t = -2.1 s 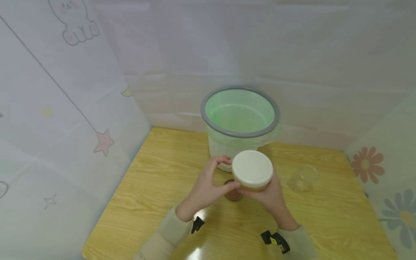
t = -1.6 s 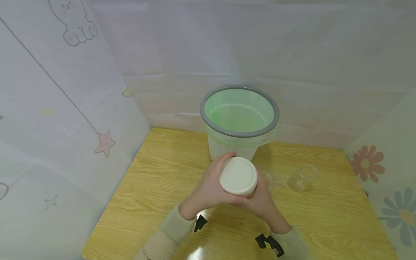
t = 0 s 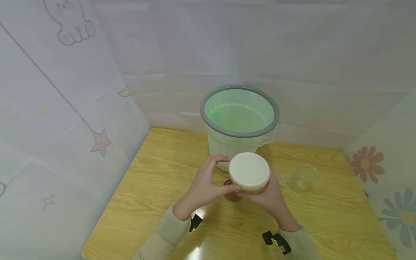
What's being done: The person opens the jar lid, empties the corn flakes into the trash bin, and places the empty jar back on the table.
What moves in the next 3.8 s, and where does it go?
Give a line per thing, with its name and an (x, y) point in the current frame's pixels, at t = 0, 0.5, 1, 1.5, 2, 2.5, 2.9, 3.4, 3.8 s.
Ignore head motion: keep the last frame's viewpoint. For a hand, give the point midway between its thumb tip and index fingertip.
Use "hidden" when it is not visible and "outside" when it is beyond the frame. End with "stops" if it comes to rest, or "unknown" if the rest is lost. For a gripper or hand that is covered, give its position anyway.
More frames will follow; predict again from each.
white round jar lid: (249, 170) (237, 180) (226, 168) (218, 164) (213, 165) (209, 170) (206, 172) stops
translucent plastic jar: (250, 185) (244, 191) (244, 184) (244, 181) (253, 174) (269, 164) (284, 150) (290, 139) (292, 128)
left hand: (240, 174) (245, 183) (238, 172) (229, 166) (224, 166) (219, 172) (215, 174) stops
right hand: (251, 177) (238, 187) (240, 185) (244, 182) (254, 175) (270, 164) (286, 153) (292, 141) (295, 131)

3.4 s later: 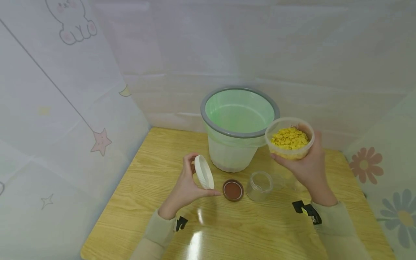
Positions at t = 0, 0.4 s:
translucent plastic jar: (289, 139) (292, 129)
right hand: (292, 141) (294, 131)

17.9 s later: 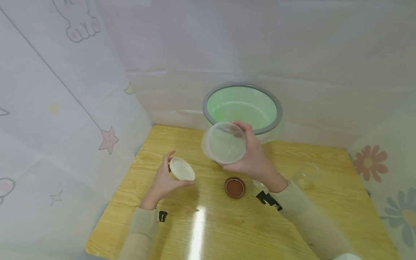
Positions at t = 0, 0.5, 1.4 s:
translucent plastic jar: (224, 143) (214, 163) (206, 178)
left hand: (188, 167) (183, 169) (183, 175)
right hand: (231, 145) (221, 166) (213, 177)

